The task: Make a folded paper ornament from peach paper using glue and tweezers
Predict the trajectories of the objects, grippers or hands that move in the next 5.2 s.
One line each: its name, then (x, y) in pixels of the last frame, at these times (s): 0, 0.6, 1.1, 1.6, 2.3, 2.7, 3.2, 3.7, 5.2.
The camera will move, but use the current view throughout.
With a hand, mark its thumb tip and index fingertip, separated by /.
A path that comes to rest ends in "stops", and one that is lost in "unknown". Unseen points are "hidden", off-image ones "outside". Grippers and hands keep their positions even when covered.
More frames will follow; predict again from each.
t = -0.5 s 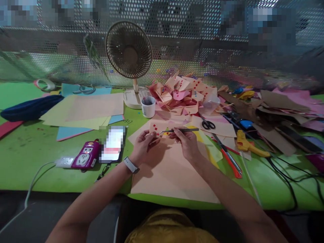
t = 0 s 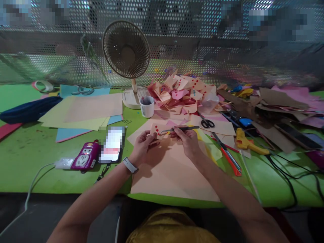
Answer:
peach paper strip with red diamonds: (164, 129) (164, 129) (163, 129) (163, 129) (163, 130) (163, 132) (164, 131) (162, 133) (168, 141)
metal tweezers: (180, 129) (180, 129) (180, 129) (181, 130) (180, 130) (185, 126) (184, 129) (183, 133) (190, 131)
right hand: (174, 127)/(174, 129) (174, 127)/(173, 129) (174, 128)/(173, 130) (175, 128)/(174, 130) (175, 128)/(174, 130) (182, 123)/(180, 125) (176, 130)/(175, 122) (175, 133)/(171, 130) (180, 133)/(176, 128)

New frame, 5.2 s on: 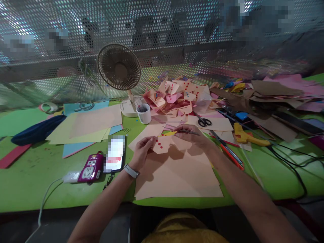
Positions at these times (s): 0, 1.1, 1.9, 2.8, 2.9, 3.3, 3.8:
metal tweezers: (185, 132) (181, 122) (176, 137) (176, 145) (176, 145) (183, 136) (187, 123)
right hand: (176, 135)/(173, 131) (194, 119)/(177, 118) (168, 141)/(166, 135) (168, 145)/(162, 144) (168, 145)/(162, 143) (176, 133)/(172, 130) (188, 127)/(183, 125)

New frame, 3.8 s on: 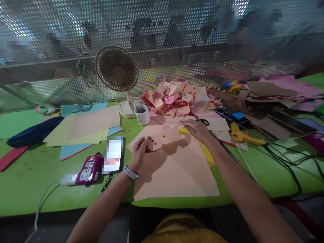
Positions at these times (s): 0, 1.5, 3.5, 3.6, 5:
peach paper strip with red diamonds: (162, 139) (149, 143) (143, 139) stops
metal tweezers: (184, 124) (184, 130) stops
yellow hot glue gun: (242, 136) (242, 136) (254, 119) (249, 121) (173, 142)
left hand: (150, 138)/(151, 141) (161, 146)/(159, 141) (153, 140)/(152, 141) (152, 140)/(151, 141) (155, 142)/(154, 138)
right hand: (186, 127)/(181, 125) (165, 138)/(165, 139) (250, 126)/(250, 120) unknown

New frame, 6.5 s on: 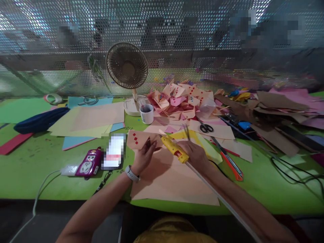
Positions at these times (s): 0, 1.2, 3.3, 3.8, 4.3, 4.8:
peach paper strip with red diamonds: (144, 140) (146, 140) (150, 143) (146, 139) stops
yellow hot glue gun: (174, 148) (178, 149) (178, 149) (227, 144) (250, 155) (255, 151)
right hand: (179, 152)/(175, 147) (174, 153)/(176, 149) (177, 153)/(178, 151) (230, 149)/(226, 142) (247, 160)/(247, 149) (255, 158)/(254, 149)

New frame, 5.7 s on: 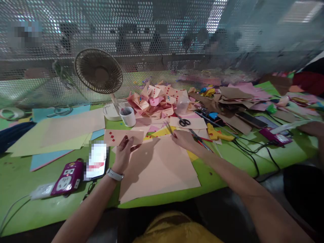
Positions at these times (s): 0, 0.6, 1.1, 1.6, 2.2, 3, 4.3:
peach paper strip with red diamonds: (123, 138) (123, 137) (125, 137) (125, 137) (125, 137) (133, 138) (134, 139)
metal tweezers: (169, 128) (169, 123) (171, 124) (160, 135) (161, 137) (162, 141) (161, 145)
left hand: (134, 138)/(133, 135) (133, 137)/(132, 137) (135, 137)/(134, 138) (135, 137)/(133, 140) (136, 138)/(133, 141) (144, 142)/(143, 145) (145, 141)/(146, 143)
right hand: (172, 136)/(176, 139) (173, 113)/(174, 116) (163, 124)/(163, 124) (155, 136)/(155, 134) (156, 138)/(156, 135) (154, 141)/(154, 137) (154, 145)/(150, 142)

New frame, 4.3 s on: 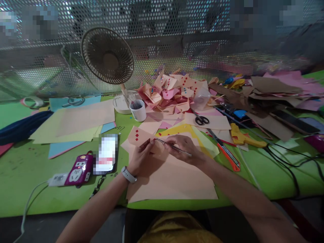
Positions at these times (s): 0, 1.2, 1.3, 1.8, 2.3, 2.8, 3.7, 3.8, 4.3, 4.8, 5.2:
metal tweezers: (174, 147) (177, 142) (177, 142) (179, 139) (179, 138) (179, 138) (170, 142) (170, 144) (170, 147) (174, 138) (187, 136)
right hand: (166, 147)/(162, 143) (167, 142)/(168, 136) (167, 143)/(168, 136) (168, 140)/(171, 133) (169, 138)/(172, 132) (169, 137)/(173, 132) (162, 144)/(161, 141) (162, 144)/(161, 143) (160, 148)/(159, 145) (166, 139)/(165, 136) (186, 139)/(180, 136)

